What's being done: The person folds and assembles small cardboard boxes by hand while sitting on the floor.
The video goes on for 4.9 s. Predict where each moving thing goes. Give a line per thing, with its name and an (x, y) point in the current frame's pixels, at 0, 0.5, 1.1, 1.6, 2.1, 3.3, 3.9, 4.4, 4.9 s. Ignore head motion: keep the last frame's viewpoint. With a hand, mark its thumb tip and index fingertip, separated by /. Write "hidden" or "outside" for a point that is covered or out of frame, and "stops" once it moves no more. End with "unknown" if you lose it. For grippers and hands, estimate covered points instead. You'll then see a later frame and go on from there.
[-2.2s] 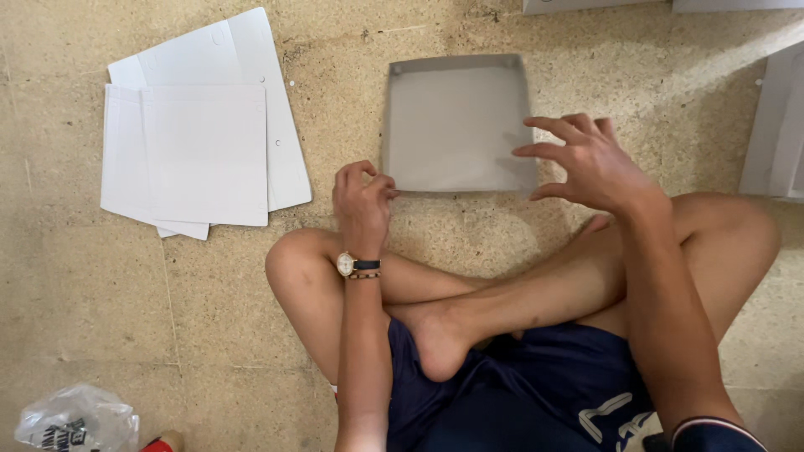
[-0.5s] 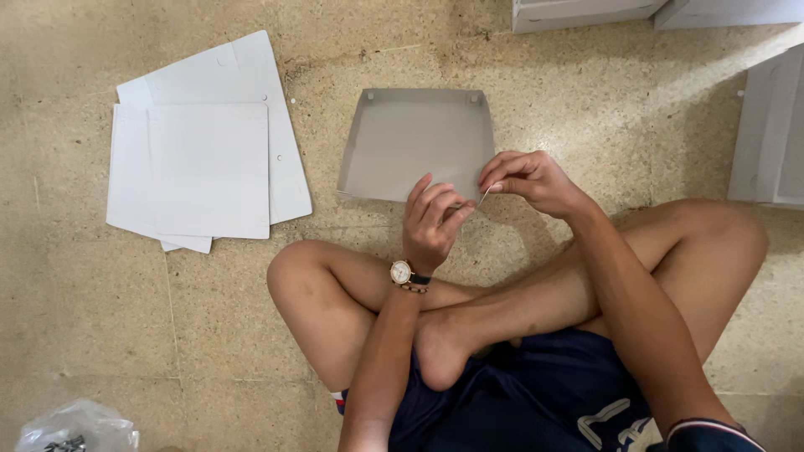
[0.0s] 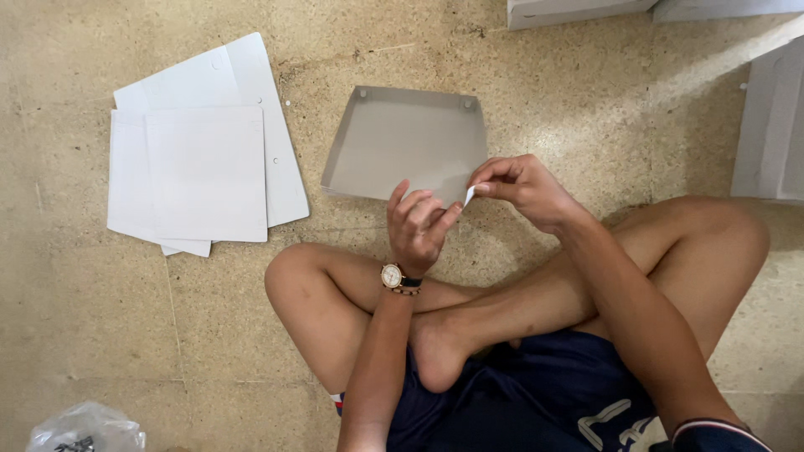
white cardboard box lid with grey inside: (407, 142) (408, 134) (424, 120) (427, 119) (396, 118) (396, 148) (379, 152) stops
left hand: (452, 204)/(459, 204) (438, 194)/(431, 189) (429, 200)/(430, 201) (432, 203)/(420, 203) (437, 193)/(422, 189) (455, 215)/(447, 184) (447, 202)/(445, 187) (437, 191)/(434, 182) (432, 209)/(427, 207)
right hand: (473, 191)/(469, 191) (459, 186)/(459, 177) (447, 190)/(446, 187) (449, 193)/(440, 188) (452, 189)/(436, 152) (458, 194)/(459, 190) (455, 187)/(453, 189) (450, 190)/(445, 191) (454, 181)/(453, 185)

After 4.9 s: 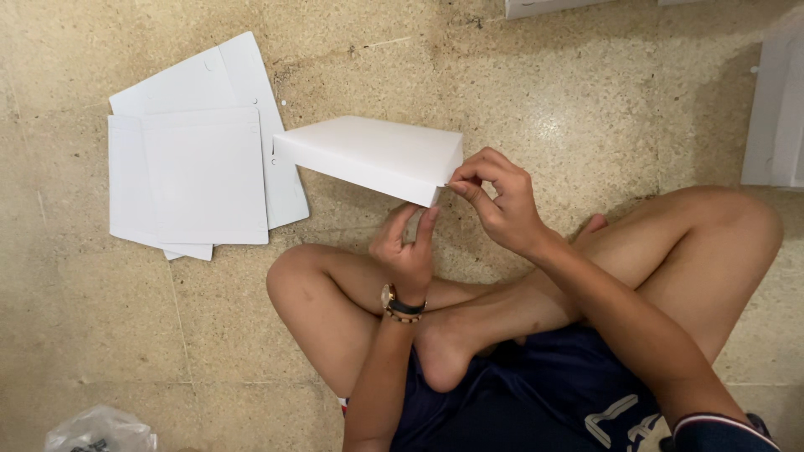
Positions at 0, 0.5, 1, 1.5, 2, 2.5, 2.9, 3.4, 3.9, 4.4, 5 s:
white cardboard box lid with grey inside: (374, 154) (377, 155) (373, 147) (371, 151) (373, 149) (369, 135) (371, 137) (376, 129) (374, 134) (374, 126) (371, 139)
left hand: (432, 208)/(427, 207) (443, 196)/(442, 202) (433, 193)/(433, 195) (434, 197)/(435, 197) (439, 197)/(436, 192) (431, 194)/(429, 183) (428, 195)/(427, 190) (433, 193)/(430, 184) (432, 188)/(432, 186) (431, 189)/(431, 178) (437, 191)/(436, 183)
right hand: (453, 179)/(453, 183) (455, 176)/(453, 184) (446, 183)/(443, 188) (445, 184)/(445, 188) (446, 184)/(444, 185) (445, 188)/(442, 183) (444, 193)/(440, 190) (449, 188)/(446, 185) stops

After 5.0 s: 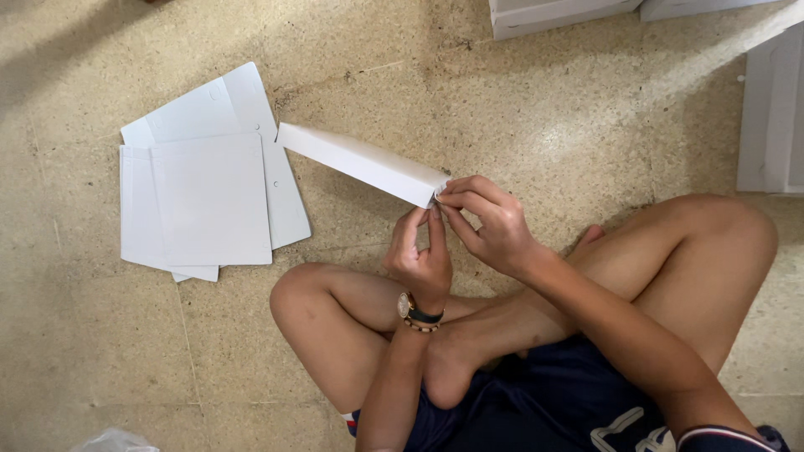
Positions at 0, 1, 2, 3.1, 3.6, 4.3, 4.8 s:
white cardboard box lid with grey inside: (364, 163) (373, 158) (371, 193) (404, 162) (403, 163) (399, 163) (424, 142)
left hand: (430, 210)/(429, 202) (432, 212)/(423, 208) (433, 216)/(428, 204) (459, 220)/(457, 206) (459, 222)/(453, 218) (450, 217)/(448, 219) (446, 222)/(444, 223)
right hand: (443, 204)/(441, 204) (444, 204)/(441, 204) (446, 206)/(442, 206) (468, 216)/(465, 204) (468, 223)/(467, 217) (464, 217)/(462, 217) (458, 216)/(462, 222)

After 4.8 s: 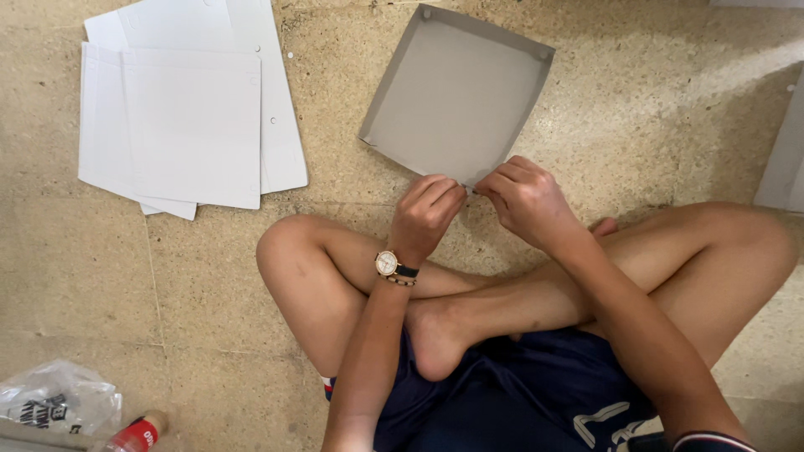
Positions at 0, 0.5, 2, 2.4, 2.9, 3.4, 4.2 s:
white cardboard box lid with grey inside: (457, 97) (436, 109) (419, 110) (425, 107) (470, 91) (462, 97) (432, 105)

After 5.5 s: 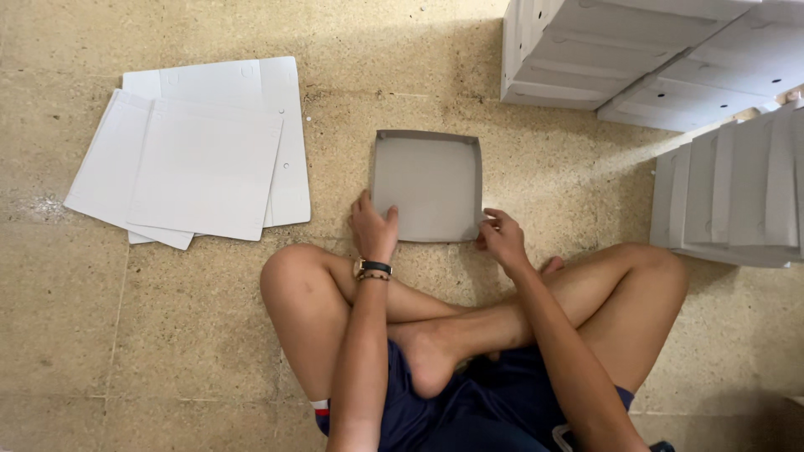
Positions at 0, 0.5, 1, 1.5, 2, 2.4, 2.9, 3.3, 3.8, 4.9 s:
white cardboard box lid with grey inside: (426, 186) (437, 184) (458, 191) (484, 185) (567, 182) (597, 184) stops
large flat white and grey cardboard box blank with holes: (239, 94) (239, 94) (239, 94) (239, 94) (239, 94) (239, 94) (239, 94) (241, 111) (251, 112) (260, 123)
left hand: (396, 210)/(368, 192) (397, 212)/(383, 198) (405, 216)/(403, 201) (440, 216)/(423, 201) (424, 213)/(406, 195) (378, 220)/(366, 220) (233, 234)/(171, 221) (250, 233)/(205, 207) (250, 229)/(209, 205) (276, 221)/(237, 198)
right hand: (480, 226)/(484, 212) (475, 237)/(485, 215) (506, 237)/(514, 219) (540, 230)/(545, 207) (532, 230)/(539, 199) (503, 224)/(517, 194) (296, 210)/(318, 190) (286, 212)/(307, 187) (282, 191)/(298, 187) (310, 138)/(321, 131)

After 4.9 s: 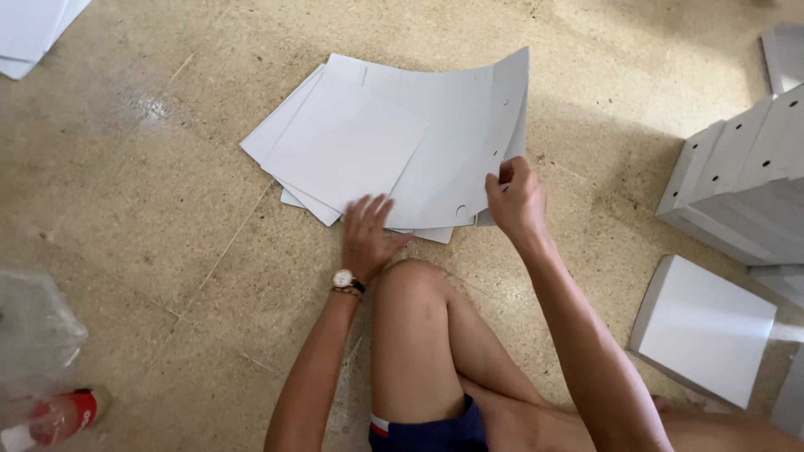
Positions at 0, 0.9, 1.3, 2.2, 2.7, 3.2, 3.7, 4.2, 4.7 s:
large flat white and grey cardboard box blank with holes: (446, 144) (458, 95) (470, 54) (557, 251) (583, 269) (574, 253) (560, 235) (549, 232) (582, 264)
left hand: (417, 234)/(393, 199) (419, 137)/(426, 131) (468, 57)/(462, 83) (463, 243)/(449, 221) (469, 277)/(459, 264) (589, 290)/(596, 262) (565, 280)/(581, 254) stops
right hand: (490, 178)/(502, 176) (493, 209)/(506, 200) (458, 209)/(476, 200) (651, 317)/(682, 313) (639, 320)/(670, 315) (618, 301)/(656, 276) (562, 276)/(585, 262) (576, 246)/(601, 230) (648, 291)/(678, 271)

